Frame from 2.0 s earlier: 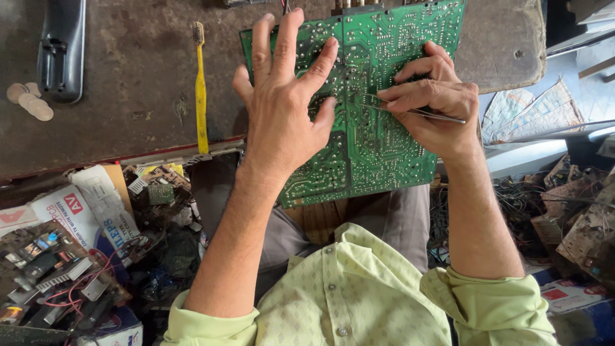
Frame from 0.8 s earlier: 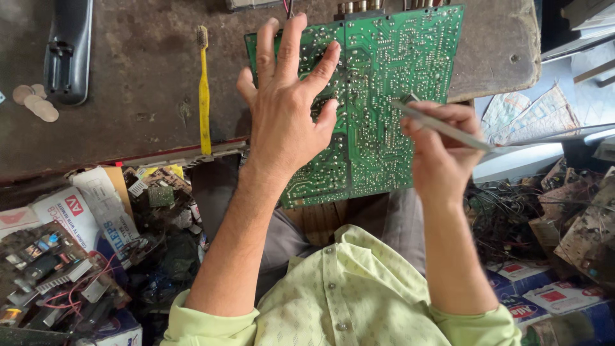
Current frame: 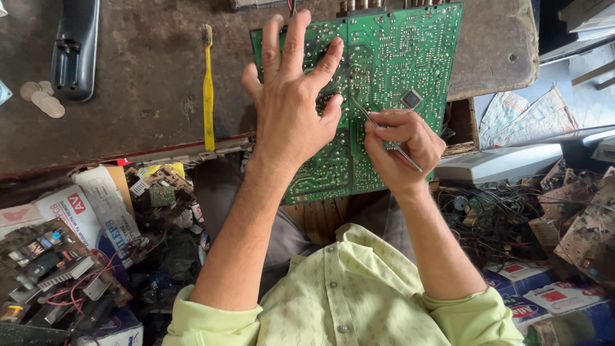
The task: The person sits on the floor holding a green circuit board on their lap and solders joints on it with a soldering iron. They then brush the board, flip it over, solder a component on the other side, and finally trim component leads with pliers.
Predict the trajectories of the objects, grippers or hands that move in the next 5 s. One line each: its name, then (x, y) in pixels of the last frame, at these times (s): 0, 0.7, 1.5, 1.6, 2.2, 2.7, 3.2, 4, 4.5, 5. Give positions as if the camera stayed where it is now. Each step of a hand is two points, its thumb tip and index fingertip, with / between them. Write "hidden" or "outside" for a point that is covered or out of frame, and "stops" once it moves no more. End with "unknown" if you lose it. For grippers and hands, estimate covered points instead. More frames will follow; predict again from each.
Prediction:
metal tweezers: (388, 136) (381, 139) (386, 135) (386, 136) (389, 133) (392, 140) (392, 135) (407, 133) (405, 115) (410, 106)
left hand: (337, 102)/(340, 47) (329, 102)/(330, 48) (330, 104)/(330, 50) (330, 103)/(332, 48) (333, 102)/(333, 49) (303, 92)/(334, 51) (304, 89)/(335, 51) stops
right hand: (368, 120)/(382, 132) (356, 120)/(369, 133) (362, 119)/(375, 130) (363, 119)/(375, 132) (367, 119)/(378, 129) (369, 127)/(380, 136) (375, 128)/(384, 133) (386, 118)/(395, 128) (383, 103)/(391, 110) (391, 96)/(398, 100)

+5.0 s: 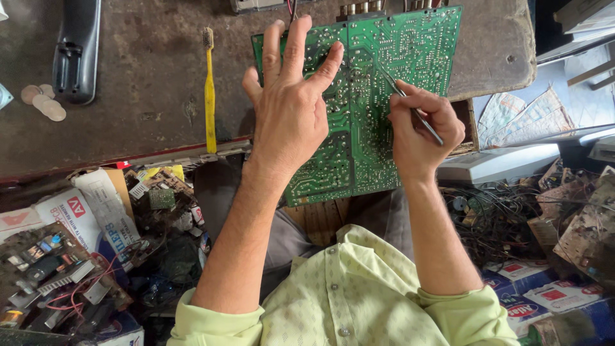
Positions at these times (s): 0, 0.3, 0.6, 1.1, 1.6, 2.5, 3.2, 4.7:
green circuit board: (356, 107) (356, 106) (355, 106) (356, 106) (369, 99) (383, 112) (377, 133) (428, 137)
metal tweezers: (412, 108) (403, 128) (390, 124) (448, 113) (501, 34) (500, 54) stops
yellow toothbrush: (209, 90) (209, 90) (209, 90) (209, 90) (209, 90) (327, 168) (447, 178) (317, 166)
left hand: (311, 92)/(339, 52) (311, 90)/(340, 51) (310, 92)/(339, 49) (311, 90)/(340, 50) (316, 86)/(341, 41) (334, 182)/(335, 166) (292, 171)/(288, 169) (357, 191)/(328, 143)
right hand: (395, 98)/(401, 103) (383, 103)/(388, 108) (375, 110)/(384, 109) (426, 93)/(438, 89) (515, 40)/(524, 25) (401, 216)/(377, 194) (473, 230)/(461, 204) (399, 221)/(401, 193)

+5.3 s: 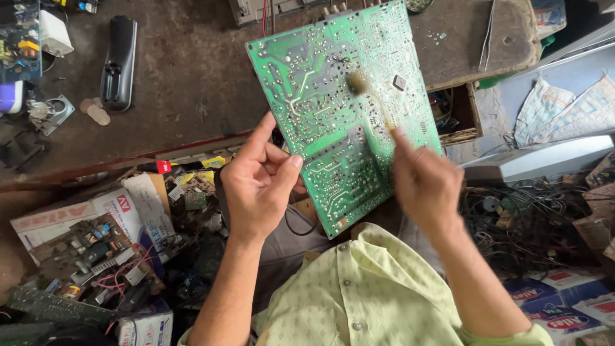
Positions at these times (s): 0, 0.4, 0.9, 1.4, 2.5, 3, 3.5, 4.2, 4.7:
green circuit board: (346, 112) (351, 112) (354, 112) (358, 115) (353, 114) (356, 110) (355, 109) (350, 96) (370, 65)
yellow toothbrush: (388, 123) (414, 102) (382, 140) (335, 154) (416, 105) (357, 166) (526, 133) (444, 113) (444, 113)
left hand: (297, 157)/(276, 111) (303, 158)/(274, 104) (304, 156)/(274, 98) (310, 162)/(272, 98) (305, 158)/(272, 94) (306, 154)/(274, 92) (294, 151)/(268, 100) (273, 134)/(257, 100) (275, 63)/(272, 47)
right hand: (395, 155)/(392, 131) (409, 137)/(407, 111) (392, 160)/(386, 139) (374, 170)/(370, 156) (408, 143)/(404, 128) (389, 176)/(388, 169) (515, 155)/(521, 137) (532, 117)/(545, 105) (392, 72)/(387, 69)

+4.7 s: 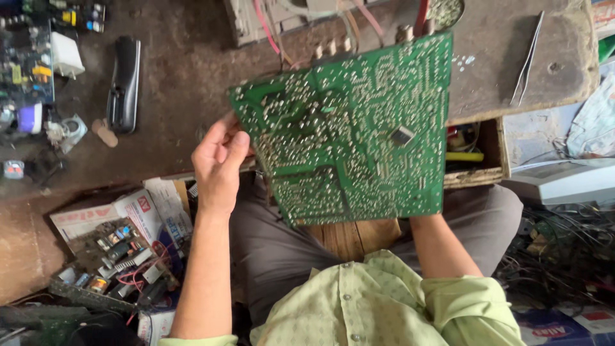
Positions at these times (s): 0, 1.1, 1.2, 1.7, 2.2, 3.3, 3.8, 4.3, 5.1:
green circuit board: (351, 136) (316, 157) (306, 161) (298, 207) (303, 231) (245, 311) (269, 315) (272, 294) (300, 291)
yellow-handled soldering iron: hidden (523, 221) (504, 206) (430, 154) (402, 164) (450, 111) (476, 119) (449, 241) (394, 253)
left hand: (243, 136)/(244, 113) (203, 141)/(227, 127) (197, 148)/(220, 133) (170, 236)/(178, 182) (195, 308)/(172, 243) (230, 310)/(194, 248) (279, 335)/(237, 247) (252, 294)/(215, 224) (253, 277)/(232, 207)
right hand: (393, 119)/(387, 114) (492, 255)/(470, 243) (467, 241)/(449, 227) (420, 194)/(405, 193) (388, 201)/(374, 199) (461, 137)/(474, 110) (474, 162)/(489, 128) (455, 269)/(472, 254) (415, 279)/(427, 262)

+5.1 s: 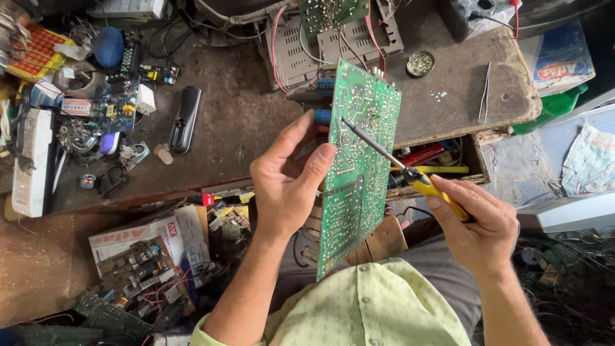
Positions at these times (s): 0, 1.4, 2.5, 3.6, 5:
yellow-handled soldering iron: (415, 178) (417, 175) (430, 168) (470, 157) (428, 170)
left hand: (330, 149)/(316, 111) (335, 151)/(321, 111) (320, 114)/(325, 105) (318, 118)/(321, 117) (327, 144)/(319, 119)
right hand: (433, 197)/(440, 177) (431, 191)/(437, 174) (447, 182)/(447, 163) (494, 170)/(494, 153) (450, 187)/(454, 167)

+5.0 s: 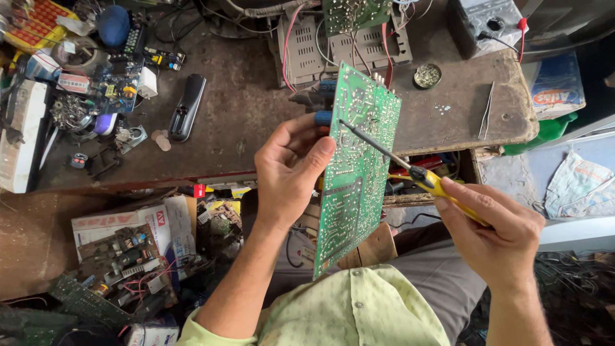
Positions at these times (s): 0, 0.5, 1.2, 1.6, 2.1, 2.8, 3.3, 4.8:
yellow-handled soldering iron: (425, 179) (434, 180) (435, 172) (434, 167) (432, 168) (431, 169) (510, 163) (421, 184)
left hand: (330, 143)/(324, 118) (336, 145)/(329, 118) (339, 143)/(332, 118) (336, 143)/(329, 117) (327, 127)/(333, 118) (328, 128)/(330, 120) (323, 125)/(326, 119) (318, 111)/(337, 116)
right hand: (444, 197)/(450, 177) (456, 200)/(463, 180) (455, 191)/(459, 169) (452, 187)/(457, 164) (453, 186)/(456, 164) (454, 188)/(456, 164) (507, 177)/(512, 164) (441, 199)/(441, 184)

